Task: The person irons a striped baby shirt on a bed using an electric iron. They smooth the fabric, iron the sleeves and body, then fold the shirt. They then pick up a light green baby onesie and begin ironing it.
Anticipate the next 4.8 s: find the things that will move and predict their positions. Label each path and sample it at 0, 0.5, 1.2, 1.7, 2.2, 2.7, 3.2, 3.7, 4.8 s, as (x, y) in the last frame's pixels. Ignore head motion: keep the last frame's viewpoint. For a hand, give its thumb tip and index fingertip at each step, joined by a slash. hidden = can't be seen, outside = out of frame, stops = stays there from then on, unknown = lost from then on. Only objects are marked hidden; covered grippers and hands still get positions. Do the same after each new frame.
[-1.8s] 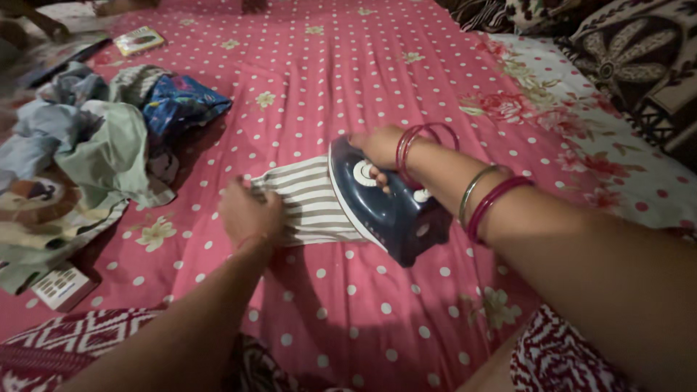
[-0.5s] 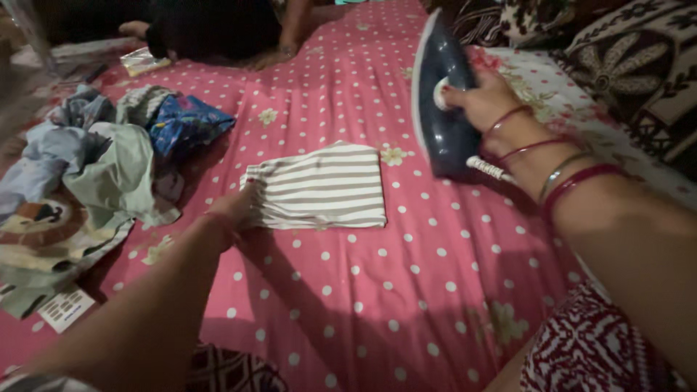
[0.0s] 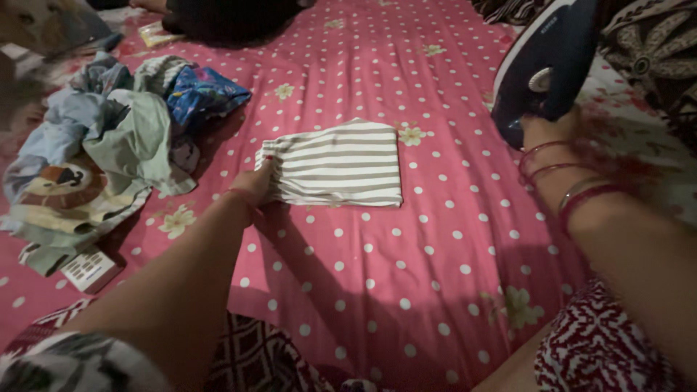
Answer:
navy and white electric iron: (544, 68) (518, 74) (452, 142) (561, 60) (555, 56) (542, 92) stops
folded grey and white striped baby garment: (332, 166) (332, 166) (332, 166) (332, 166) (332, 169) (338, 148) (346, 52) (292, 75) (292, 75)
light green lion-print baby top with striped sleeves: (109, 163) (109, 163) (109, 163) (109, 163) (109, 163) (109, 163) (109, 163) (109, 163) (285, 184)
bundle of light blue baby clothes: (68, 114) (68, 114) (68, 114) (68, 114) (68, 114) (68, 114) (68, 114) (68, 114) (197, 146)
left hand: (272, 157)/(276, 177) (276, 161)/(278, 182) (271, 168)/(280, 181) (301, 163)/(309, 177) (300, 167)/(306, 174) (307, 135)/(309, 138) (256, 87)/(258, 86) (204, 151)/(201, 159) (395, 76)/(382, 102)
right hand: (525, 118)/(552, 98) (400, 166)/(436, 162) (439, 191)/(443, 165) (515, 103)/(563, 86) (499, 118)/(566, 108) (444, 140)/(535, 144) (442, 156)/(505, 138) (424, 188)/(472, 163) (329, 178)/(335, 174)

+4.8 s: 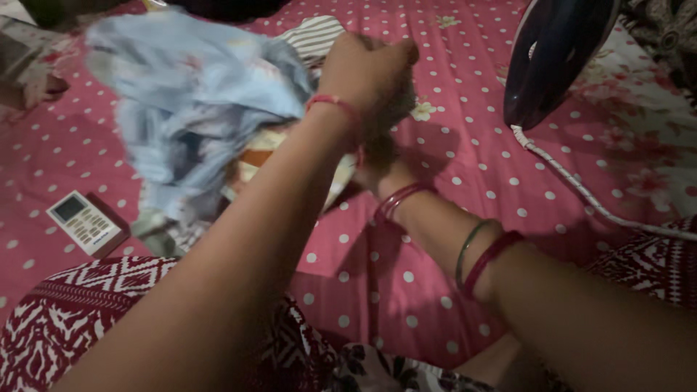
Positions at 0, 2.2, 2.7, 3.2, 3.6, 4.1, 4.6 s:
light green lion-print baby top with striped sleeves: (289, 158) (442, 58) (414, 47) (386, 36) (411, 108) (412, 106) (379, 124)
bundle of light blue baby clothes: (196, 109) (110, 113) (89, 101) (83, 105) (85, 100) (100, 101) (100, 101)
left hand: (405, 44)/(391, 73) (280, 177)/(256, 134) (210, 135)/(186, 127) (316, 161)/(280, 105) (173, 129)/(144, 118) (372, 61)/(374, 86) (387, 14)/(383, 19)
right hand: (333, 154)/(340, 151) outside unknown

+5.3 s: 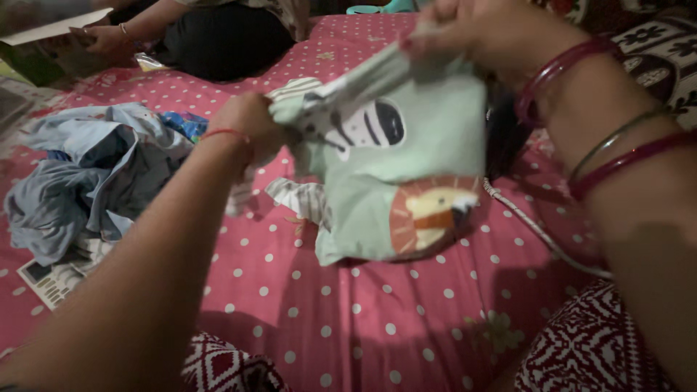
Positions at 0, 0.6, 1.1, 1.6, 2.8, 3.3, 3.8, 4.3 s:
light green lion-print baby top with striped sleeves: (387, 158) (387, 214) outside (343, 175) (272, 15) (249, 154) (245, 155) (239, 157)
left hand: (286, 133)/(268, 122) (272, 164)/(285, 163) (235, 41)/(240, 24) (267, 253)/(265, 242) (276, 77)/(290, 85) (245, 195)/(240, 209) (243, 195)/(230, 202) (215, 186)/(215, 188)
right hand: (416, 63)/(411, 58) (424, 169)/(434, 161) (451, 27)/(436, 15) (423, 219)/(408, 201) (382, 86)/(377, 83) (422, 191)/(428, 198) (403, 184)/(410, 192) (400, 189)/(408, 196)

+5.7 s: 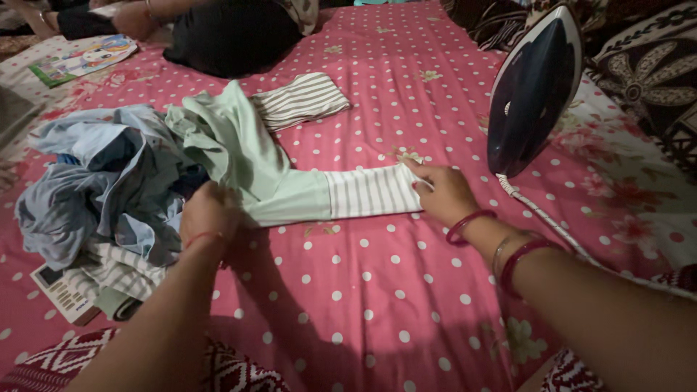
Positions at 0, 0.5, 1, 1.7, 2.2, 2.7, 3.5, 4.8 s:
navy and white electric iron: (534, 91) (534, 91) (534, 91) (534, 91) (519, 106) (457, 110) (334, 179) (332, 187)
light green lion-print baby top with striped sleeves: (242, 158) (238, 149) (244, 154) (238, 154) (238, 154) (233, 139) (232, 152) (232, 152)
left hand: (236, 199)/(227, 198) (280, 195)/(272, 179) (335, 208)/(323, 182) (342, 231)/(315, 175) (336, 211)/(309, 164) (284, 149)/(285, 151) (223, 167)/(223, 161) (228, 199)/(227, 219)
right hand: (416, 189)/(405, 164) (420, 203)/(411, 181) (419, 182)/(419, 171) (450, 185)/(463, 162) (500, 147)/(570, 134) (460, 77)/(480, 71) (314, 171)/(349, 149) (319, 186)/(345, 163)

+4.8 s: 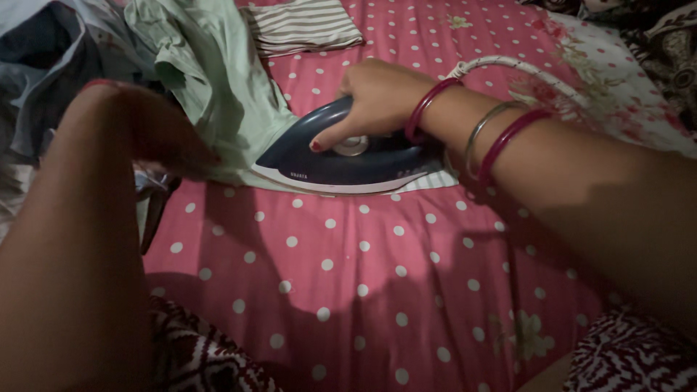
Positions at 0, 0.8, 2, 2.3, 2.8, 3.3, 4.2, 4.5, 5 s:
navy and white electric iron: (346, 152) (381, 152) (438, 156) (439, 155) (445, 149) (552, 27) (567, 56) stops
light green lion-print baby top with striped sleeves: (218, 93) (217, 70) (226, 85) (226, 85) (226, 85) (226, 85) (221, 94) (221, 91) (242, 77)
left hand: (210, 150)/(207, 173) (280, 77)/(285, 103) (301, 138)/(288, 118) (299, 141)/(290, 122) (307, 147)/(299, 121) (306, 148)/(299, 121) (298, 214)/(301, 168) (271, 201)/(295, 158) (265, 145)/(260, 128)
right hand: (324, 149)/(358, 124) (342, 131)/(386, 126) (407, 117)/(457, 118) (409, 116)/(456, 116) (414, 110)/(457, 112) (546, 39)/(565, 13) (411, 215)/(417, 173) (445, 186)/(432, 175) (503, 130)/(501, 124)

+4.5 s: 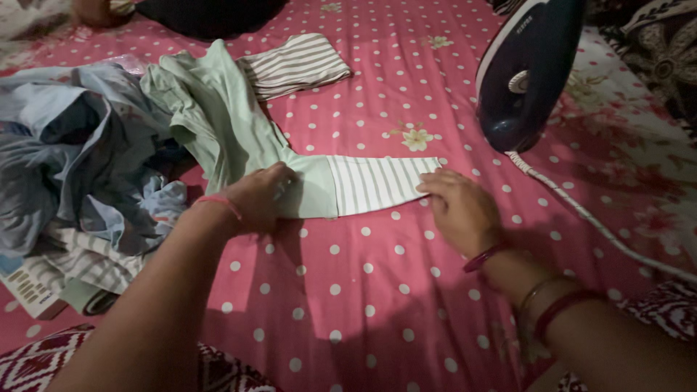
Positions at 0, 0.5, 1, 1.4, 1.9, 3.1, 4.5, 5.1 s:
navy and white electric iron: (528, 72) (528, 72) (528, 72) (528, 72) (413, 117) (357, 213) (412, 203) (527, 65)
light green lion-print baby top with striped sleeves: (227, 125) (244, 112) (266, 129) (265, 177) (257, 187) (252, 187) (258, 185) (264, 187)
left hand: (276, 219)/(296, 178) (268, 169)/(262, 154) (239, 114)/(218, 117) (239, 168)/(225, 173) (247, 164)/(232, 166) (244, 173)/(237, 180) (245, 168)/(233, 164) (249, 171)/(238, 154)
right hand: (434, 192)/(421, 184) (483, 136)/(482, 131) (472, 142)/(468, 141) (450, 194)/(467, 193) (418, 160)/(419, 136) (332, 190)/(369, 190) (388, 163)/(431, 165) (533, 71)/(558, 60)

